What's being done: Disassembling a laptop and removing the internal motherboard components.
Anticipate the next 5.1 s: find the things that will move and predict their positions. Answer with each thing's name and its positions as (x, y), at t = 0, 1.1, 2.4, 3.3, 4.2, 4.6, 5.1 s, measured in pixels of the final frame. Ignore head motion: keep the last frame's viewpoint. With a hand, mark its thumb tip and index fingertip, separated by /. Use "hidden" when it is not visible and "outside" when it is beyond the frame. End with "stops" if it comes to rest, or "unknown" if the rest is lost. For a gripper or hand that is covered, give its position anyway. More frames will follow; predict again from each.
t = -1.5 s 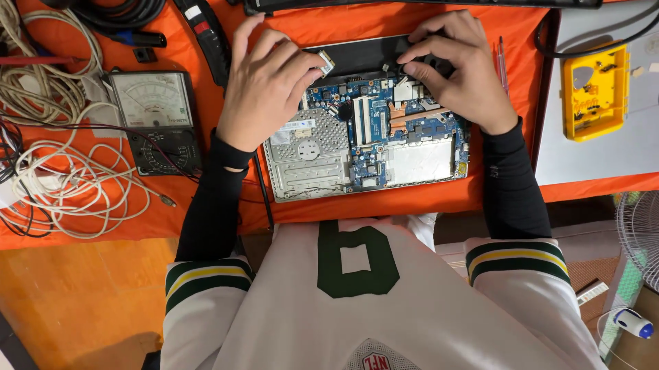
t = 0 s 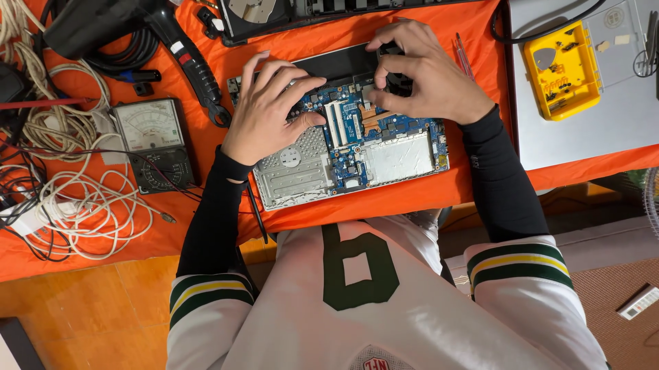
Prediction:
blue laptop motherboard with fan: (368, 122) (368, 122) (368, 122) (362, 108) (365, 113) (367, 112) (371, 99)
right hand: (372, 106)/(390, 90) (393, 98)/(398, 73) (444, 209)/(460, 209) (429, 153)/(445, 132) (439, 152)/(457, 142) (440, 157)/(468, 145) (487, 98)/(493, 92)

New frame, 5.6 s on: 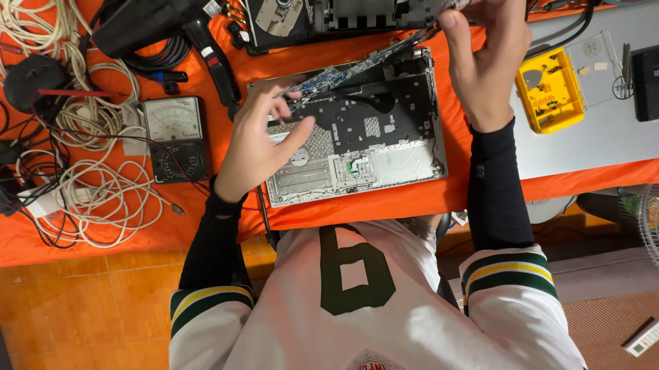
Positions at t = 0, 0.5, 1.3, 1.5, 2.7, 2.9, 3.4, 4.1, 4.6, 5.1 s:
blue laptop motherboard with fan: (355, 71) (370, 61) stops
left hand: (309, 122)/(293, 79) (321, 100)/(307, 89) (312, 92)/(301, 101) (311, 93)/(301, 96) (309, 89)/(299, 96) (310, 91)/(300, 95) (312, 90)/(303, 90) (311, 92)/(300, 101) (317, 91)/(309, 67) (322, 89)/(306, 89)
right hand: (447, 12)/(468, 4) (440, 29)/outside (426, 33)/outside (426, 37)/(444, 5) (421, 30)/outside stops

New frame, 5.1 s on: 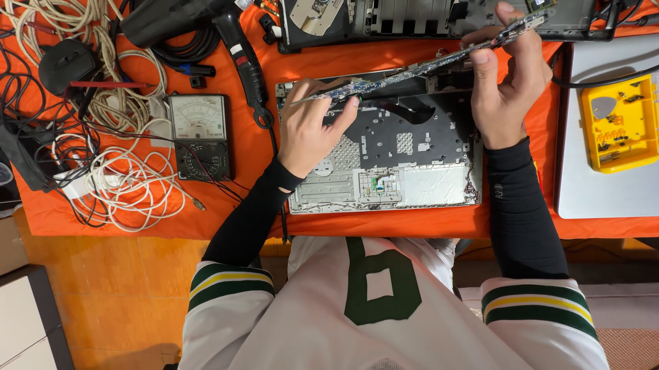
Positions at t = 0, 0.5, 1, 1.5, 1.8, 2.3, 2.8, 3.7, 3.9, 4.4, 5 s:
blue laptop motherboard with fan: (412, 72) (409, 75) (410, 81) (401, 123) (376, 132) (382, 124) (368, 102) (398, 88) (397, 92) (391, 88) (389, 85)
left hand: (355, 100)/(338, 98) (361, 112)/(340, 93) (336, 107)/(344, 95) (341, 116)/(342, 106) (314, 107)/(297, 97) (308, 94)/(354, 90) (302, 124)/(321, 99) (309, 92)/(323, 83) (309, 86)/(317, 72) (308, 83)/(312, 72) (304, 79)/(311, 66)
right hand: (476, 47)/(501, 8) (476, 47)/(501, 17) (479, 60)/(506, 43) (493, 112)/(517, 103) (464, 166)/(474, 160) (458, 163)/(466, 169) (483, 79)/(494, 43) (510, 69)/(487, 49) (508, 67)/(486, 52) (500, 74)/(485, 52) (494, 70)/(477, 60)

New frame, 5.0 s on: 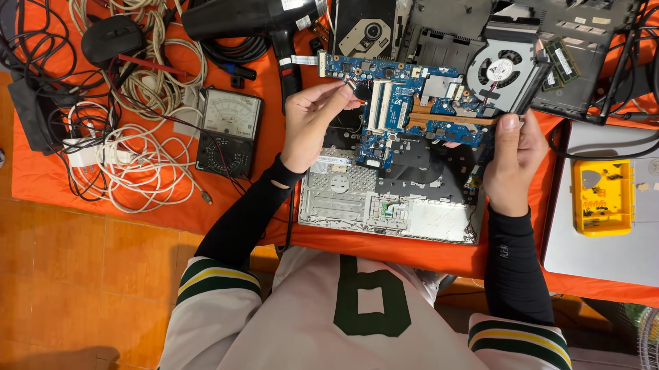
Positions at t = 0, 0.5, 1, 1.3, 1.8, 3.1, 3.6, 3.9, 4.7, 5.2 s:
blue laptop motherboard with fan: (419, 114) (422, 112) (431, 111) (494, 76) (495, 65) (426, 117) stops
short white ribbon cable: (305, 60) (305, 60) (305, 60) (344, 48) (369, 24) (368, 31) stops
left hand: (344, 93)/(352, 84) (347, 95)/(355, 87) (346, 94)/(354, 86) (351, 81)/(354, 74) (364, 49)/(366, 44) (353, 99)/(363, 98) (351, 98)/(362, 102) (354, 103)/(364, 109) (366, 111)/(365, 114) (379, 133)/(378, 95)
right hand: (511, 118)/(495, 109) (513, 114)/(497, 107) (525, 111)/(509, 103) (595, 98)/(563, 108) (596, 90)/(568, 82) (519, 117)/(501, 100) (517, 116)/(498, 104) (521, 115)/(499, 107) (520, 119)/(499, 102) (519, 116)/(495, 101)

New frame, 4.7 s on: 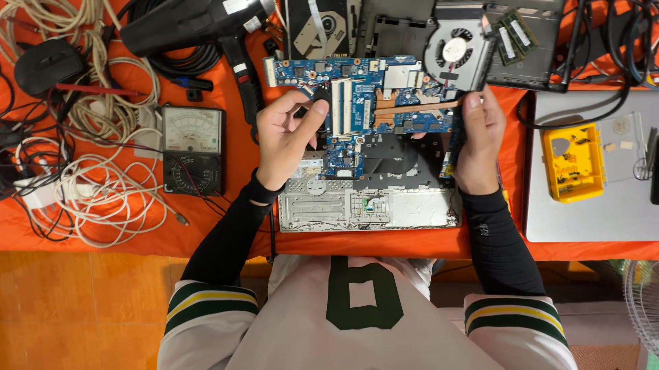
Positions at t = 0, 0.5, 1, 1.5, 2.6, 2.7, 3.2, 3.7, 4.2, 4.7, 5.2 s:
blue laptop motherboard with fan: (385, 109) (385, 105) (378, 110) (371, 115) (373, 121) (374, 123) (382, 127) (366, 114) (373, 125) (376, 128) (365, 121)
left hand: (322, 107)/(323, 109) (337, 129)/(331, 90) (331, 134)/(337, 108) (325, 133)/(329, 106) (319, 141)/(317, 130) (324, 143)/(324, 123) (335, 150)/(337, 125) (322, 130)/(322, 110) (331, 141)/(331, 124) (336, 144)/(337, 124) (314, 127)/(328, 108)
right hand: (475, 96)/(455, 81) (475, 93)/(451, 80) (464, 97)/(440, 79) (454, 115)/(444, 77) (451, 112)/(449, 78) (450, 113)/(449, 79) (442, 114)/(450, 80) (472, 95)/(481, 62) (416, 118)/(425, 109) (417, 115)/(424, 109) (466, 116)/(473, 81)

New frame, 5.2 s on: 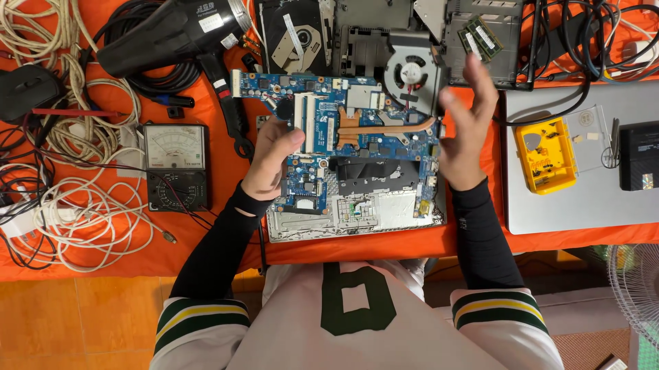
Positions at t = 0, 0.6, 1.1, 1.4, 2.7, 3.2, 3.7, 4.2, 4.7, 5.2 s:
blue laptop motherboard with fan: (349, 127) (372, 79) (364, 90) (385, 85) (418, 44) (413, 39) (413, 44) (415, 43) (378, 81) (378, 86)
left hand: (300, 136)/(312, 116) (305, 124)/(313, 95) (304, 131)/(305, 98) (310, 150)/(328, 128) outside outside outside (328, 123)/(296, 118) (314, 79)/(304, 53) (313, 78)/(309, 61)
right hand: (445, 117)/(447, 84) (417, 122)/(421, 111) (420, 119)/(413, 106) (453, 101)/(433, 98) (497, 83)/(472, 78) (496, 80)/(471, 77) (497, 80)/(472, 77) (500, 82)/(475, 80) (457, 110)/(446, 111) (452, 115)/(440, 117)

